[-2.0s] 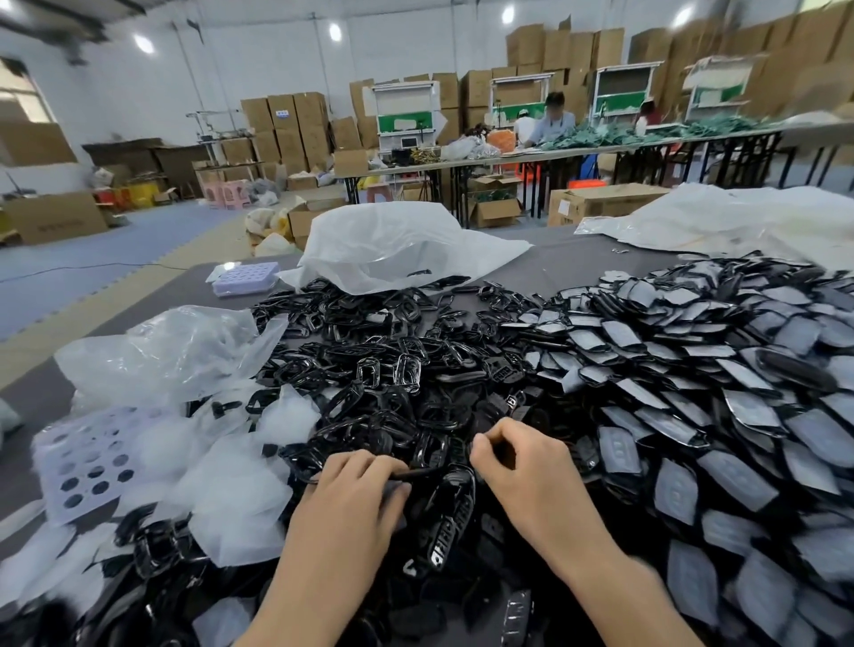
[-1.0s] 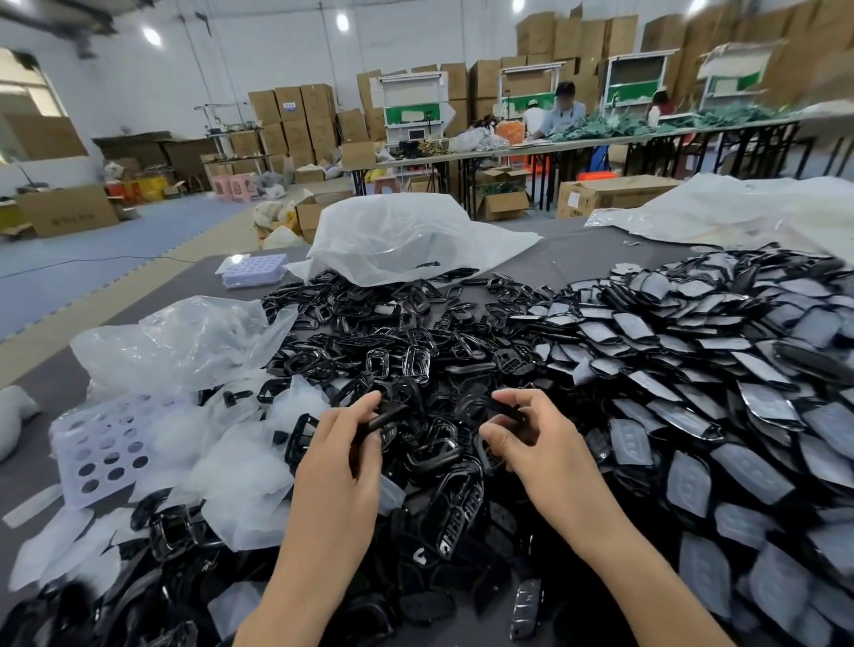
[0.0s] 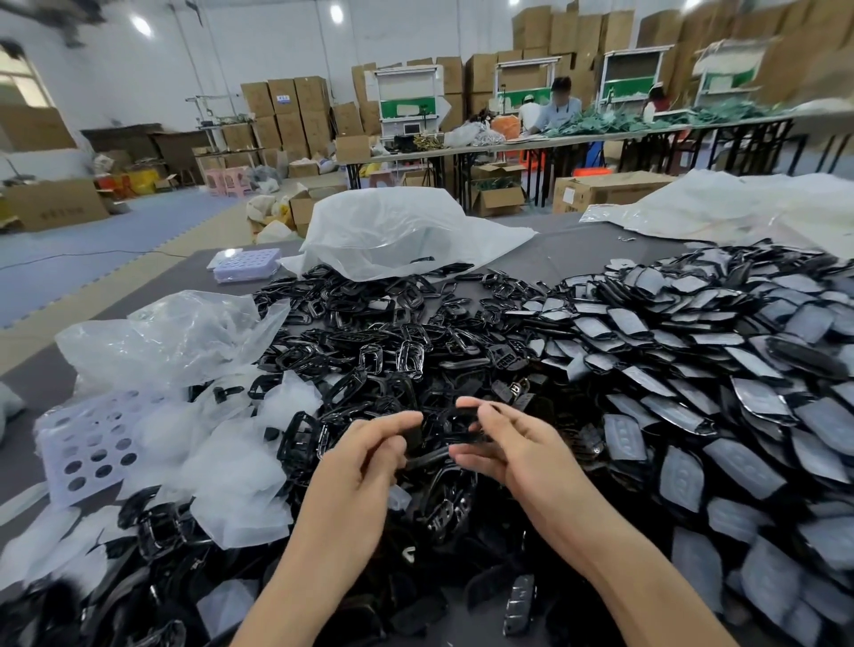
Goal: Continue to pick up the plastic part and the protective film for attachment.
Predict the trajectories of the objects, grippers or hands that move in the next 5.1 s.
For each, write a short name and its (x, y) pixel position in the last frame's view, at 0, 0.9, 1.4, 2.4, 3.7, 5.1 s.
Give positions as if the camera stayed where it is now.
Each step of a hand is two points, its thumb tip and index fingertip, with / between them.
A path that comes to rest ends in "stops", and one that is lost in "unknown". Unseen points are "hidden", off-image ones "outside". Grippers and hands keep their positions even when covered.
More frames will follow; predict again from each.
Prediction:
black plastic key-fob shell: (460, 424) (423, 451) (435, 431) (439, 430) (475, 405) (440, 433)
translucent protective film: (398, 498) (398, 498) (398, 498) (398, 498) (409, 439) (431, 433)
left hand: (399, 440)/(428, 418) (418, 448)/(427, 418) (379, 415)/(388, 395) (393, 438)/(416, 424) (418, 432)/(437, 419) (407, 433)/(416, 421)
right hand: (479, 404)/(450, 401) (445, 420)/(413, 420) (456, 419)/(443, 415) (438, 434)/(437, 417) (479, 410)/(477, 396) (433, 437)/(434, 419)

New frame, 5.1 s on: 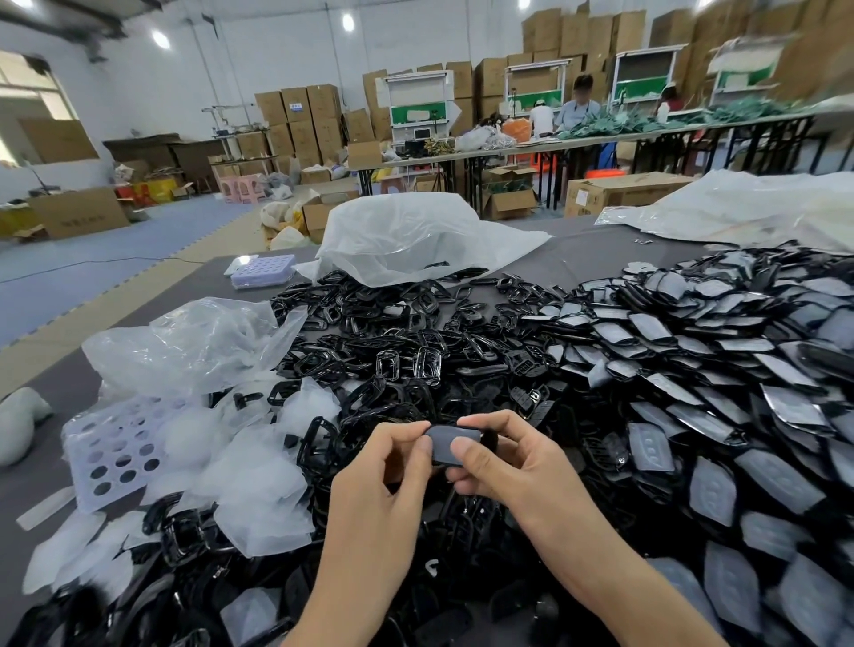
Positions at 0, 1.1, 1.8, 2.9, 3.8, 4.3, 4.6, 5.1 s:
black plastic key-fob shell: (462, 444) (483, 448) (467, 444) (510, 460) (458, 459) (451, 449) (465, 447) (465, 446)
translucent protective film: (454, 444) (477, 448) (460, 445) (506, 458) (456, 458) (449, 448) (461, 447) (459, 448)
left hand: (428, 443)/(437, 432) (443, 449)/(467, 422) (438, 448)/(452, 441) (484, 490)/(510, 458) (431, 446)/(443, 437) (424, 439)/(436, 438) (437, 452)/(440, 451) (441, 446)/(449, 448)
right hand: (455, 447)/(455, 429) (453, 449)/(461, 431) (469, 430)/(452, 428) (491, 440)/(513, 452) (450, 472)/(442, 430) (465, 440)/(447, 432) (475, 428)/(464, 419) (470, 439)/(464, 433)

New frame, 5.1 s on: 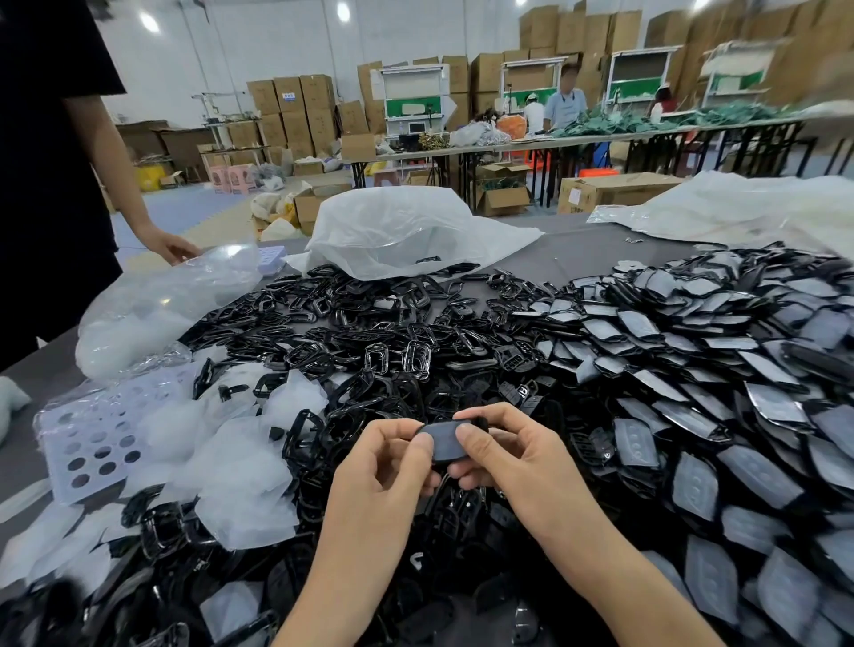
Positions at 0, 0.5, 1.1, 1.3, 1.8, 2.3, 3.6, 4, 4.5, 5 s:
black plastic key-fob shell: (451, 439) (487, 402) hidden hidden hidden hidden hidden hidden hidden hidden
translucent protective film: (446, 440) (480, 400) hidden hidden hidden hidden hidden hidden hidden hidden
black plastic key-fob shell: hidden hidden hidden (393, 410) (454, 432) (498, 403) (478, 419) (474, 425) (495, 405) (503, 405)
left hand: (427, 438)/(436, 441) (405, 431)/(423, 412) (390, 422)/(363, 384) (396, 419)/(389, 409) (439, 455)/(431, 436) (343, 368)/(351, 344) (272, 357)/(279, 346) (299, 386)/(299, 381) (502, 588)/(504, 498) (458, 456)/(447, 486)
right hand: (457, 432)/(451, 426) (498, 397)/(500, 394) (525, 407)/(538, 350) (506, 427)/(499, 382) (473, 432)/(461, 417) (525, 402)/(514, 387) (499, 415)/(488, 403) (494, 421)/(482, 409) (525, 400)/(514, 389) (526, 401)/(516, 387)

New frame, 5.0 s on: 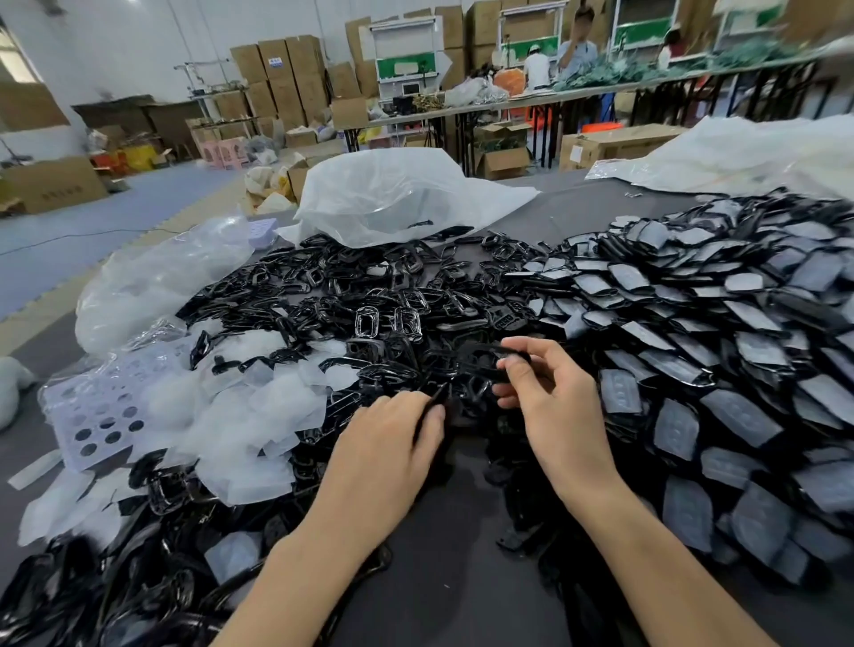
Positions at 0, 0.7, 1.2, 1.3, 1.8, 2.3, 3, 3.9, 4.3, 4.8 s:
black plastic key-fob shell: (488, 360) (462, 377) (433, 391) (427, 394) (435, 399) (485, 375) (472, 370) (446, 387) (464, 388) (468, 385)
translucent protective film: hidden hidden hidden hidden hidden hidden (372, 369) (426, 411) (444, 393) (431, 383)
translucent protective film: hidden hidden hidden hidden hidden hidden (375, 370) (438, 462) stops
left hand: (445, 410)/(435, 438) (440, 416)/(453, 383) (413, 385)/(406, 386) (415, 385)/(404, 378) (421, 401)/(425, 380) (392, 418)/(388, 395) (368, 364)/(373, 375) (420, 402)/(417, 409) (424, 396)/(422, 396) (406, 385)/(407, 375)
right hand: (512, 355)/(500, 341) (470, 378)/(463, 360) (452, 390)/(442, 373) (449, 392)/(438, 373) (434, 406)/(432, 389) (481, 368)/(488, 359) (469, 369)/(475, 362) (456, 385)/(453, 372) (459, 385)/(455, 373) (463, 384)/(462, 370)

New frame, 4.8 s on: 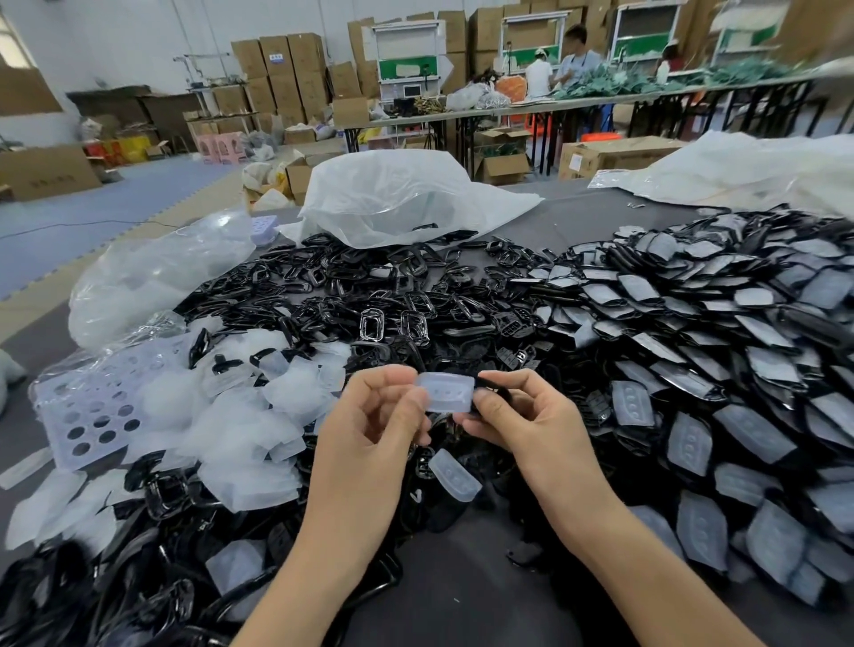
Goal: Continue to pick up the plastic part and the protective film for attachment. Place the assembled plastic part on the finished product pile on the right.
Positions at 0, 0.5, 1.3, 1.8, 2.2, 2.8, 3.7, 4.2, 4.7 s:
black plastic key-fob shell: (480, 394) (459, 403) (461, 407) (467, 411) (471, 408) (466, 412) (492, 418) (491, 419) (467, 424)
translucent protective film: (446, 392) (441, 410) (452, 408) (462, 412) (466, 408) (460, 413) (488, 416) (488, 419) (465, 428)
left hand: (420, 393)/(422, 383) (422, 395)/(422, 398) (443, 417)/(439, 408) (441, 416)/(446, 417) (441, 414)/(453, 404) (436, 417)/(449, 411) (469, 455)/(495, 434) (447, 441)/(475, 417) (445, 416)/(457, 408)
right hand: (475, 392)/(474, 379) (454, 402)/(448, 391) (459, 402)/(455, 389) (457, 407)/(461, 393) (466, 402)/(462, 392) (463, 397)/(458, 394) (475, 396)/(501, 413) (474, 393)/(494, 408) (457, 404)/(445, 403)

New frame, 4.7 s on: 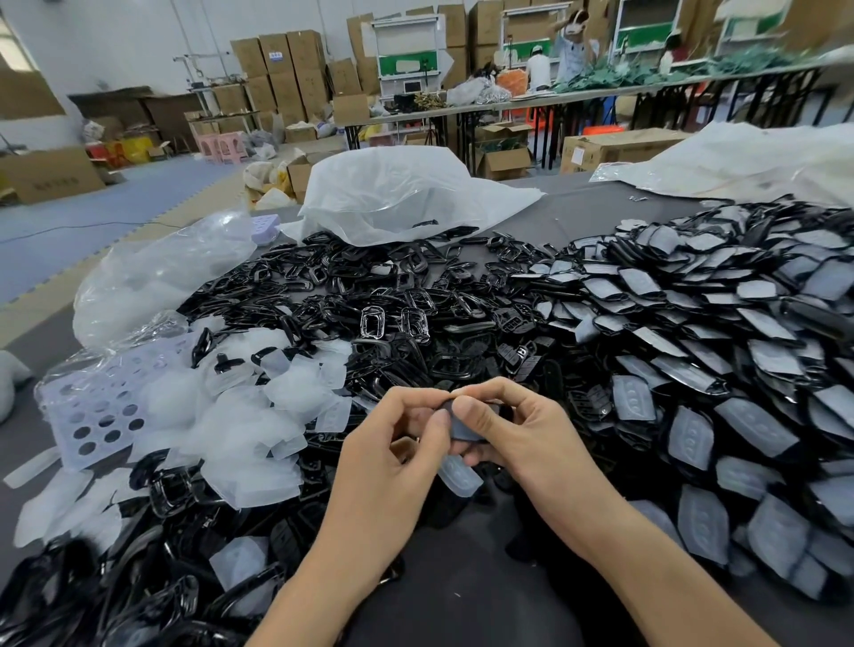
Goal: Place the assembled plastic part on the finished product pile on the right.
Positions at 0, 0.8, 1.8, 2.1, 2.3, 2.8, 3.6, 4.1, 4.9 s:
translucent protective film: (459, 475) (459, 475) (459, 475) (459, 475) (459, 475) (459, 475) (459, 475) (459, 475) (398, 409)
black plastic key-fob shell: hidden hidden hidden hidden hidden hidden (447, 411) (471, 375) (499, 376)
left hand: (445, 412)/(456, 404) (435, 413)/(458, 397) (451, 419)/(461, 411) (452, 419)/(465, 418) (455, 421)/(468, 416) (430, 409)/(447, 397) (381, 411)/(363, 400) (397, 404)/(402, 394) (402, 417)/(405, 399)
right hand: (456, 399)/(445, 399) (457, 407)/(460, 392) (457, 406)/(450, 399) (454, 411)/(452, 404) (457, 406)/(457, 409) (475, 409)/(468, 403) (447, 422)/(442, 371) (489, 376)/(483, 372) (520, 364)/(520, 352)

